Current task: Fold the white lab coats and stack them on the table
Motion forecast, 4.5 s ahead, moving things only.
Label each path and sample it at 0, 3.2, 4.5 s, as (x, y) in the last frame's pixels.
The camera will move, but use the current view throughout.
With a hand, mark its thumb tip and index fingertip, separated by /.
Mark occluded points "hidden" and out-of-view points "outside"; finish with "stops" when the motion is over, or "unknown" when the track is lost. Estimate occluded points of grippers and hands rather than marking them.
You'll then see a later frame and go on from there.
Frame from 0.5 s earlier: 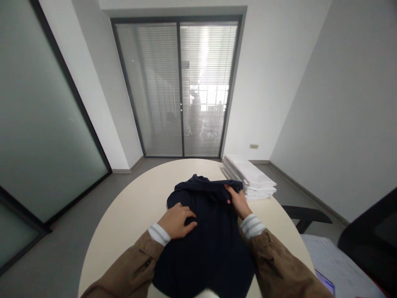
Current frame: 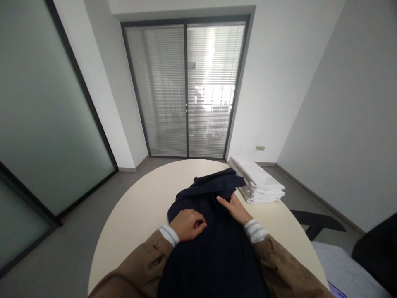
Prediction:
dark navy shirt: (211, 236) (209, 238) (202, 234)
left hand: (204, 224)/(204, 227) (182, 204)/(184, 205) (164, 193)/(170, 194)
right hand: (218, 196)/(218, 183) (233, 186)/(227, 183) (210, 199)/(224, 174)

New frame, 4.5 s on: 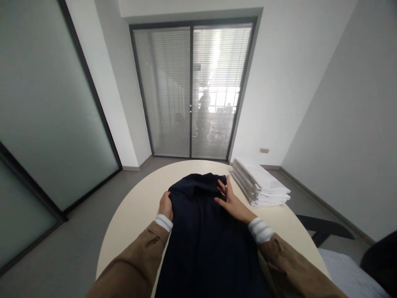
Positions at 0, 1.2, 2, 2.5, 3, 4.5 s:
dark navy shirt: (207, 234) (209, 237) (211, 235) (209, 233) (210, 228) (210, 218)
left hand: (169, 192)/(175, 193) (197, 214)/(201, 194) (206, 248)/(206, 217) (202, 218)/(205, 210) (213, 287)/(218, 243) (196, 214)/(194, 190)
right hand: (215, 199)/(229, 176) (222, 236)/(224, 204) (222, 220)/(226, 206) (225, 229)/(220, 208) (225, 217)/(227, 216) (235, 210)/(226, 191)

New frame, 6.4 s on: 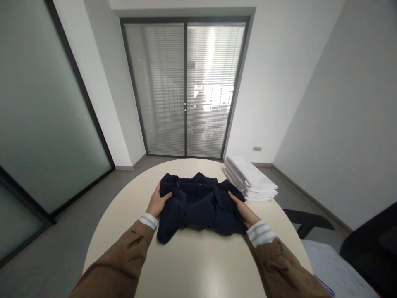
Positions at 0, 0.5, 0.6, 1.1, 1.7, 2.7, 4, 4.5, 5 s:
dark navy shirt: (198, 206) (199, 207) (199, 207) (202, 197) (197, 196) (199, 200) (196, 217) (195, 223) (197, 217)
left hand: (174, 191)/(166, 179) (173, 207)/(171, 189) (174, 203)/(171, 187) (174, 193)/(157, 181) (155, 185)/(151, 181) (176, 190)/(169, 181) (195, 219)/(191, 211) (196, 231)/(197, 211) (200, 212)/(198, 199)
right hand: (226, 191)/(219, 195) (224, 206)/(224, 191) (224, 203)/(225, 192) (228, 195)/(239, 182) (238, 188)/(244, 178) (221, 197)/(215, 195) (204, 284)/(200, 259) outside/(190, 285) (208, 285)/(199, 225)

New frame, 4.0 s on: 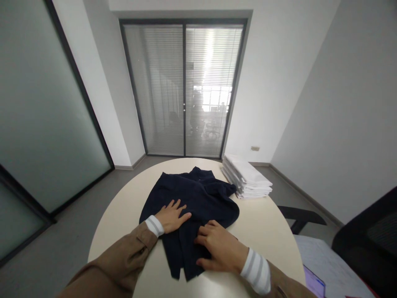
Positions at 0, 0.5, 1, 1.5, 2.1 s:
dark navy shirt: (192, 211) (192, 217) (193, 211) (195, 203) (195, 202)
left hand: (191, 213)/(188, 207) (193, 224)/(194, 206) (197, 207)/(195, 195) (185, 228)/(186, 210) (176, 234)/(177, 233)
right hand: (198, 269)/(195, 249) outside/(186, 271) (202, 271)/(195, 219) (207, 221)/(208, 203) (212, 208)/(210, 199)

